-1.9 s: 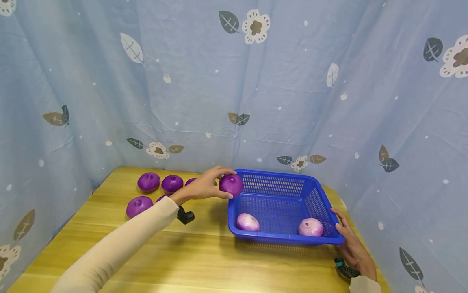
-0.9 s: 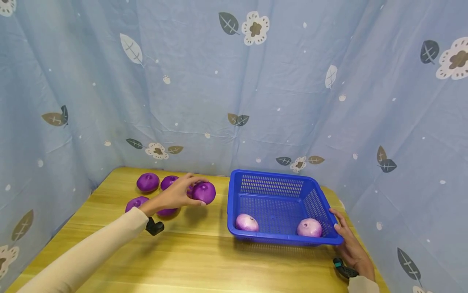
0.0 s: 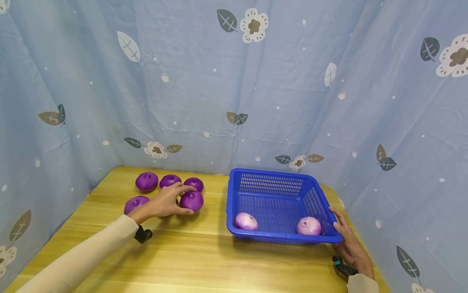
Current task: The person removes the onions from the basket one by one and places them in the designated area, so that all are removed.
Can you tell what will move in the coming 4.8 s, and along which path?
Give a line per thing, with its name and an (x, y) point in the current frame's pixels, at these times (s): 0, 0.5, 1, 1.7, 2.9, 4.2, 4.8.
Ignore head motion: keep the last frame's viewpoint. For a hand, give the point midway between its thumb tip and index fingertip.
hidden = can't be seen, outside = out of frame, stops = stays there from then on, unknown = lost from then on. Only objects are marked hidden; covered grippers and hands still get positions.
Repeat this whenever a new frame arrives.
left hand: (192, 201) (191, 203) (190, 203) (204, 189) (274, 186) (311, 225) (311, 227)

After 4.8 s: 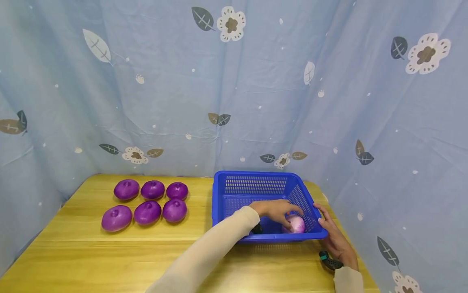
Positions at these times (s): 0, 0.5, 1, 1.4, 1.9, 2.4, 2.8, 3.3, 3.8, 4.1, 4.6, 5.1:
purple onion with pale underside: (295, 225) (286, 218) (284, 224) (287, 225) (286, 226) (283, 222) (281, 211) (269, 200) (251, 194) (240, 192) (213, 193) (186, 201)
left hand: (296, 225) (287, 220) (285, 221) (287, 228) (288, 229) (285, 225) (283, 213) (271, 204) (254, 197) (242, 194) (213, 194) (187, 202)

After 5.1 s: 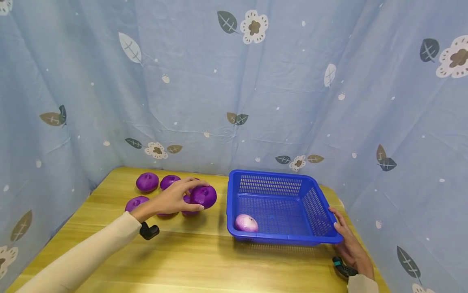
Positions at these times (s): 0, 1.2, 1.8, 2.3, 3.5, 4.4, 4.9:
purple onion with pale underside: (203, 196) (162, 217) (144, 225) (137, 227) (128, 233) stops
left hand: (204, 197) (162, 218) (146, 227) (138, 228) (134, 220) (196, 189) (220, 185)

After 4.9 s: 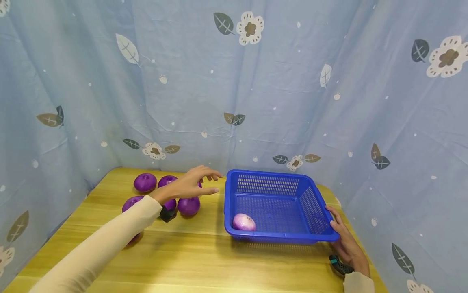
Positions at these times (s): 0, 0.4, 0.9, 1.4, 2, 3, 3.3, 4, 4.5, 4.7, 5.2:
purple onion with pale underside: (244, 223) (244, 223) (244, 223) (244, 223) (246, 224) (273, 210) (275, 212) (277, 211) stops
left hand: (218, 185) (235, 186) (257, 198) (262, 217) (252, 229) (270, 213) (274, 215) (276, 205) (279, 210) stops

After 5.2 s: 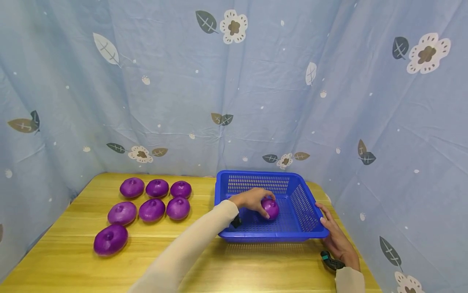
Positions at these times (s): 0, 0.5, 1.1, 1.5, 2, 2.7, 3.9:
purple onion with pale underside: (269, 209) (268, 208) (270, 204) (266, 198) (256, 191) (237, 190) (199, 197)
left hand: (270, 210) (270, 210) (271, 205) (267, 200) (257, 192) (238, 191) (197, 197)

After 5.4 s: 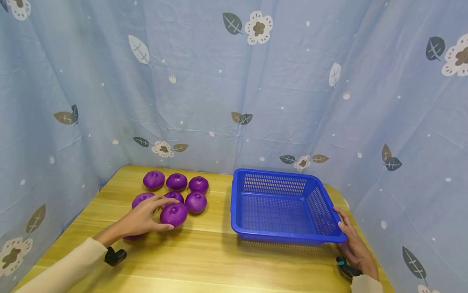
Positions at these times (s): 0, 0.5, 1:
purple onion with pale underside: (173, 215) (170, 218) (168, 223)
left hand: (174, 215) (171, 219) (168, 223)

